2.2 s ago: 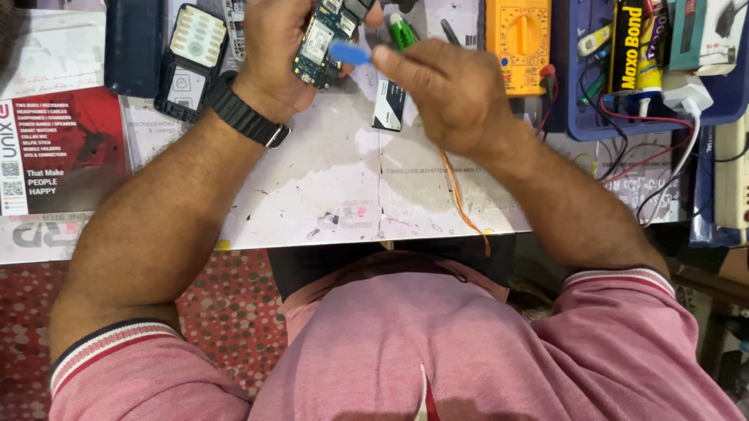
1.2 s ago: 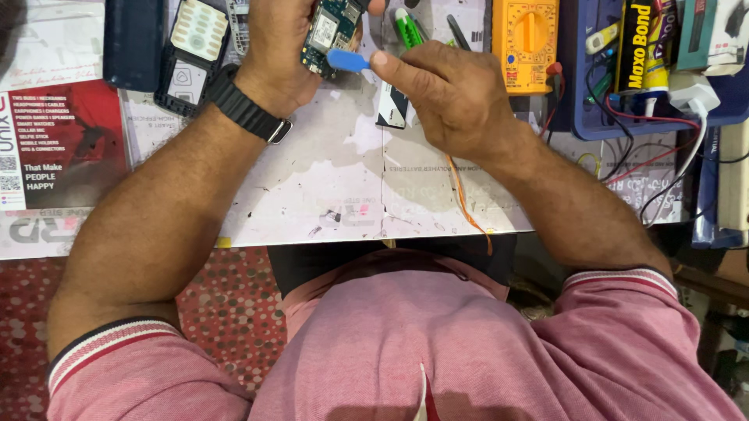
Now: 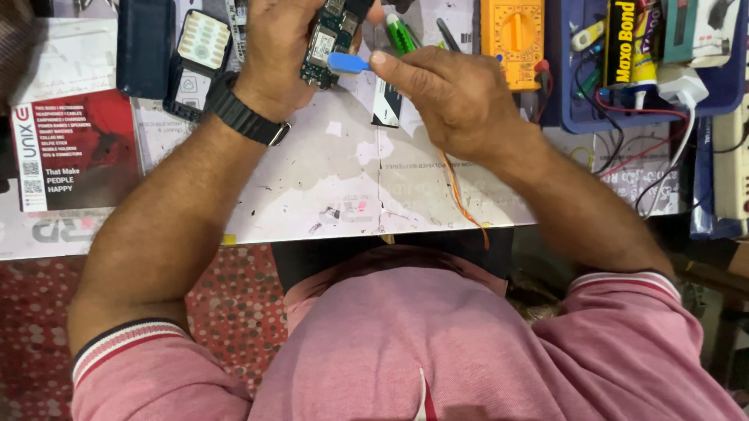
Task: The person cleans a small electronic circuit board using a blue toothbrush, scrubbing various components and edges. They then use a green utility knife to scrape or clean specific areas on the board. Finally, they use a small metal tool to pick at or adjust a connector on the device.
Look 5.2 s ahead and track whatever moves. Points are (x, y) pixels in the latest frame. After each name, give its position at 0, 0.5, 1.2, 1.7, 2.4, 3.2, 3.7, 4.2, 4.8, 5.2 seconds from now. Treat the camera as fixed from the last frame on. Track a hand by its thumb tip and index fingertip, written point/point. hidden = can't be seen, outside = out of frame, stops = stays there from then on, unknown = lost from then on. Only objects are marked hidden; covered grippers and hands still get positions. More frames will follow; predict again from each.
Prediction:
small phone circuit board: (335, 26) (347, 27) (357, 31) (357, 36) (363, 48) (353, 54) (352, 56) (345, 55) stops
blue toothbrush: (374, 66) (379, 70) (384, 76) (376, 86) (396, 49) (402, 36) (393, 39) (386, 59) (374, 66) (372, 71)
left hand: outside/(361, 2) outside/(377, 11) outside/(387, 25) outside/(383, 25) outside/(374, 3) (335, 5)/(362, 18) (333, 10)/(361, 26) (326, 4)/(357, 21) (325, 12)/(360, 12) (323, 9)/(357, 19)
right hand: (408, 82)/(378, 62) (413, 83)/(388, 66) (416, 88)/(391, 73) (408, 96)/(372, 85) (419, 66)/(398, 38) (422, 52)/(405, 19) (418, 58)/(395, 26) (409, 71)/(387, 43) (403, 78)/(376, 52) (403, 88)/(375, 62)

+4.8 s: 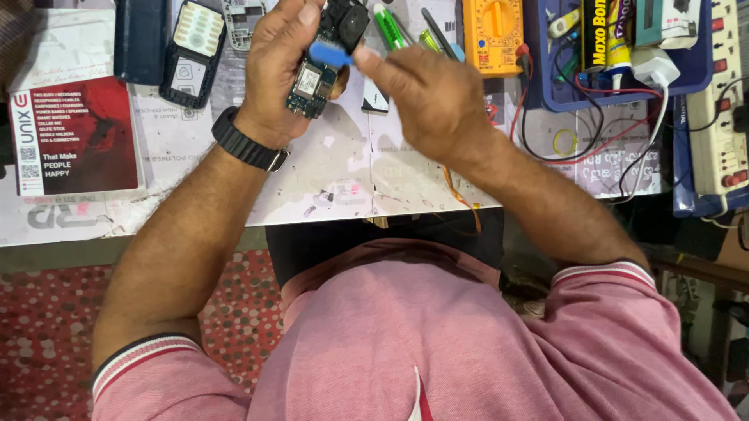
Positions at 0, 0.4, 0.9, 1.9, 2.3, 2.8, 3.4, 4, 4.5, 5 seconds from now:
small phone circuit board: (325, 56) (326, 57) (328, 61) (321, 54) (321, 55) (336, 45) (334, 47) (336, 51) (339, 48) (326, 55)
blue toothbrush: (357, 62) (355, 67) (359, 63) (332, 103) (337, 106) (341, 95) (341, 100) (352, 97) (347, 100) (364, 100)
left hand: (304, 9)/(340, 7) (302, 5)/(338, 14) (305, 13)/(339, 16) (311, 13)/(344, 46) (308, 14)/(345, 46) outside/(348, 30) outside/(342, 16) outside/(342, 25) outside/(346, 26) (314, 13)/(346, 40)
right hand: (386, 73)/(358, 48) (387, 83)/(357, 58) (388, 78)/(362, 50) (371, 109)/(337, 96) (372, 110)/(336, 95) (372, 103)/(339, 90) (375, 107)/(338, 95) (383, 102)/(347, 91) (376, 105)/(344, 93) (389, 103)/(363, 94)

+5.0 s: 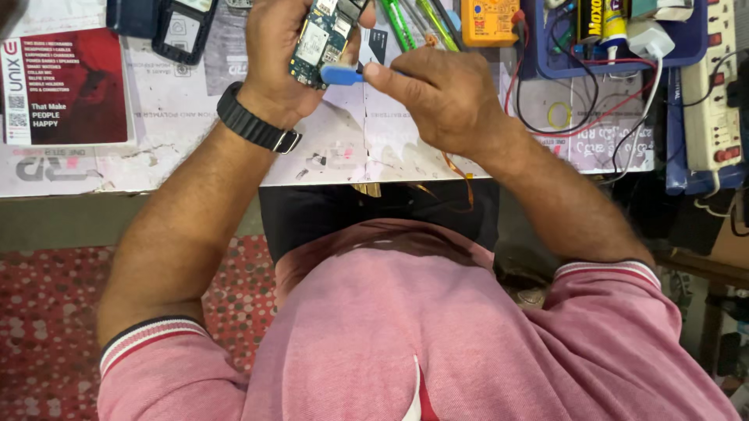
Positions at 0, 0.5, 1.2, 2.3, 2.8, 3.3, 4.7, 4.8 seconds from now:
small phone circuit board: (329, 28) (326, 32) (330, 34) (328, 28) (328, 28) (329, 30) (341, 44) (347, 46)
blue toothbrush: (369, 76) (374, 75) (374, 84) (368, 88) (373, 82) (385, 71) (381, 71) (387, 67)
left hand: outside/(350, 11) outside/(349, 5) outside/(356, 11) outside/(329, 20) outside outside outside/(358, 10) outside/(362, 15)
right hand: (395, 79)/(368, 68) (401, 80)/(372, 65) (399, 91)/(373, 76) (396, 101)/(369, 81) (400, 94)/(375, 74) (403, 85)/(388, 60) (404, 78)/(386, 57) (409, 75)/(390, 55)

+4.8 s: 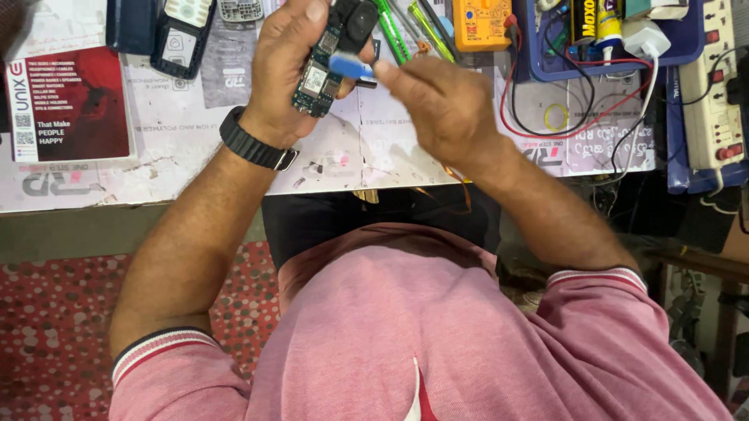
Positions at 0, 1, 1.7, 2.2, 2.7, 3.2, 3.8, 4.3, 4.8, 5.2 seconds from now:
small phone circuit board: (335, 55) (329, 54) (330, 56) (329, 59) (334, 65) (352, 54) (351, 53) (321, 50) (308, 48) (306, 49)
blue toothbrush: (376, 74) (362, 61) (377, 30) (397, 14) outside (404, 17) (407, 22) (365, 22) (387, 19) (382, 32)
left hand: outside/(349, 23) (304, 6)/(342, 16) (308, 12)/(343, 23) (308, 17)/(340, 20) (323, 35)/(347, 33) (353, 60)/(353, 45) (353, 61)/(351, 46) (297, 10)/(331, 20) outside/(320, 13) outside/(316, 14)
right hand: (399, 81)/(377, 62) (385, 82)/(369, 51) (402, 52)/(386, 18) (421, 34)/outside (425, 22)/outside (429, 41)/(414, 10) (448, 35)/(424, 9) (398, 41)/(375, 8) (421, 37)/(397, 8) (416, 46)/(388, 19)

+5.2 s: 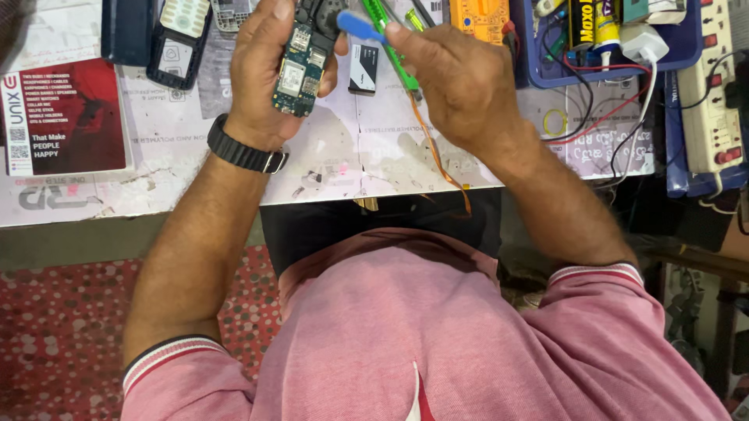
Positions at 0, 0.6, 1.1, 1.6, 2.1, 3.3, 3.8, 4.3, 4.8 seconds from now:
blue toothbrush: (385, 39) (349, 90) (347, 99) (344, 81) (348, 56) (346, 105) (317, 104) (326, 99) (328, 118)
left hand: (279, 5)/(318, 19) (278, 2)/(322, 22) (287, 11)/(325, 23) (288, 9)/(330, 19) (292, 9)/(330, 31) (284, 7)/(326, 20) (283, 7)/(323, 29) stops
right hand: (419, 53)/(392, 26) (377, 102)/(353, 78) (373, 106)/(347, 96) (377, 90)/(341, 79) (380, 74)/(354, 48) (372, 108)/(347, 100) (352, 109)/(315, 100) (361, 108)/(328, 97) (364, 120)/(327, 114)

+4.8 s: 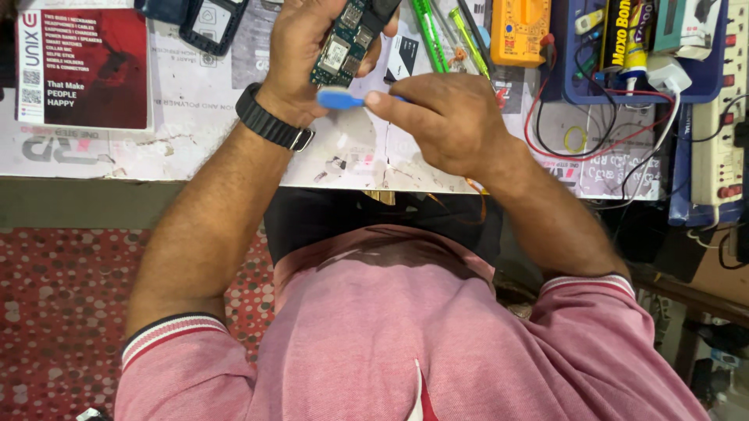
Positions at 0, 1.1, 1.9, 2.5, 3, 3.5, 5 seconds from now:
blue toothbrush: (367, 102) (356, 85) (367, 78) (373, 94) (383, 85) (422, 46) hidden
right hand: (401, 109)/(370, 97) (381, 98)/(356, 81) (401, 91)/(373, 73) (402, 106)/(376, 89) (414, 98)/(387, 82) (421, 65)/(431, 31) unknown

